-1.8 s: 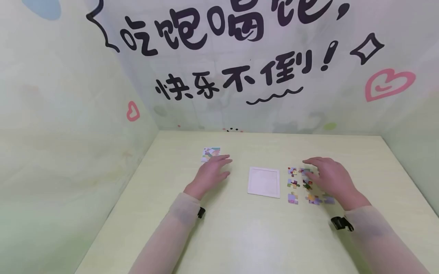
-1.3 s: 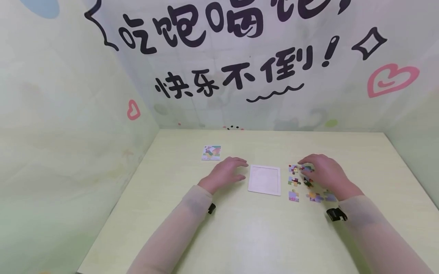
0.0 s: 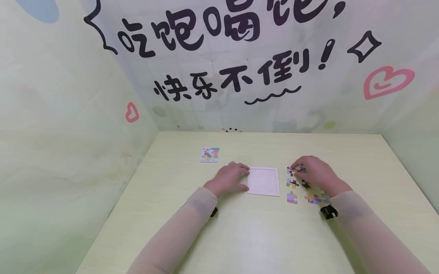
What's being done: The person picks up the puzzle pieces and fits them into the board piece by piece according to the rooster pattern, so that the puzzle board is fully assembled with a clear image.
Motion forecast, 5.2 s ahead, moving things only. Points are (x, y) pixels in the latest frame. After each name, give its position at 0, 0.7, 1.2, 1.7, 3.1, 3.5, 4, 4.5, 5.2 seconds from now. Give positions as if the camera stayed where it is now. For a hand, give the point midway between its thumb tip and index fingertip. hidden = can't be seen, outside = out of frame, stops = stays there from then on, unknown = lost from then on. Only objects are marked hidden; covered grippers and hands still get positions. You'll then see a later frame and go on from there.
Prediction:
puzzle piece with rooster head: (292, 171) (292, 171) (289, 170) (282, 170) (259, 174) (255, 174) stops
right hand: (295, 173) (295, 174) (293, 173) (285, 174) (262, 177) (258, 177) (257, 174) (260, 172) (275, 174)

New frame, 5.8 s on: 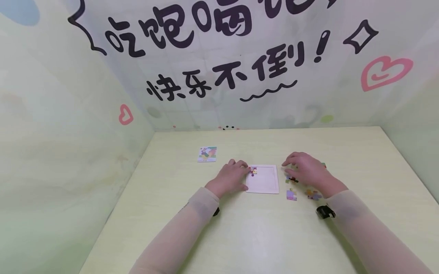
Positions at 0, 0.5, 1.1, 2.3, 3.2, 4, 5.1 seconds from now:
puzzle piece with blue sky: (304, 167) (304, 167) (304, 166) (302, 165) (292, 165) (281, 167) (267, 170)
right hand: (286, 171) (294, 168) (303, 169) (306, 169) (297, 169) (285, 172) (271, 175)

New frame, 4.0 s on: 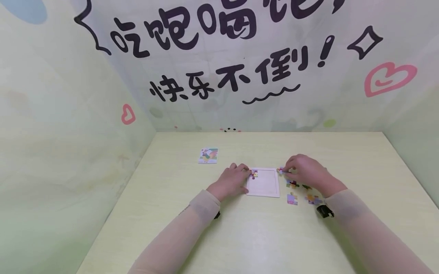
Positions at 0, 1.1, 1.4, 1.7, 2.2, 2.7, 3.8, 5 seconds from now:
puzzle piece with blue sky: (283, 170) (268, 173) (265, 174) stops
right hand: (287, 176) (272, 178) (269, 178) (266, 179) (265, 178) (265, 178) (275, 175) (293, 173)

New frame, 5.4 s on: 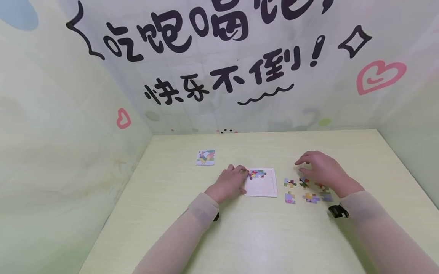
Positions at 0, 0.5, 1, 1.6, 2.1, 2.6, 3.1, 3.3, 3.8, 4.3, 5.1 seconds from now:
green and red corner puzzle piece: (319, 169) (319, 169) (319, 169) (319, 169) (319, 170) (319, 168) (313, 168) (309, 168) (299, 168) (289, 169) (276, 172)
right hand: (300, 169) (307, 168) (319, 170) (322, 170) (321, 173) (322, 172) (316, 172) (312, 172) (301, 173) (292, 174) (278, 176)

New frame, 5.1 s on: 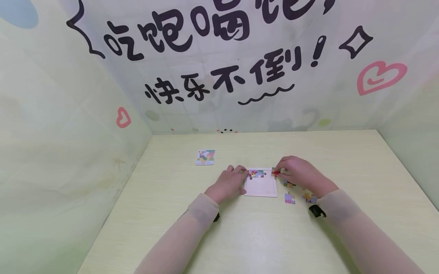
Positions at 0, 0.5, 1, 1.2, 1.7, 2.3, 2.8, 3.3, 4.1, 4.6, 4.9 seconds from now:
right hand: (278, 177) (274, 177) (271, 178) (271, 177) (270, 179) (274, 177) (280, 179) (288, 181) (291, 187) stops

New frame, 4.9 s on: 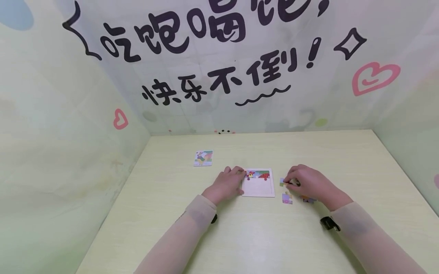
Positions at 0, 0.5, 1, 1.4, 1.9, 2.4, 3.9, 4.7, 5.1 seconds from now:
puzzle piece with rooster breast: (285, 182) (275, 182) (263, 182) (257, 182) (252, 182) stops
right hand: (288, 188) (278, 187) (266, 186) (260, 185) (254, 185) (251, 184) (265, 182) (280, 181) (288, 181)

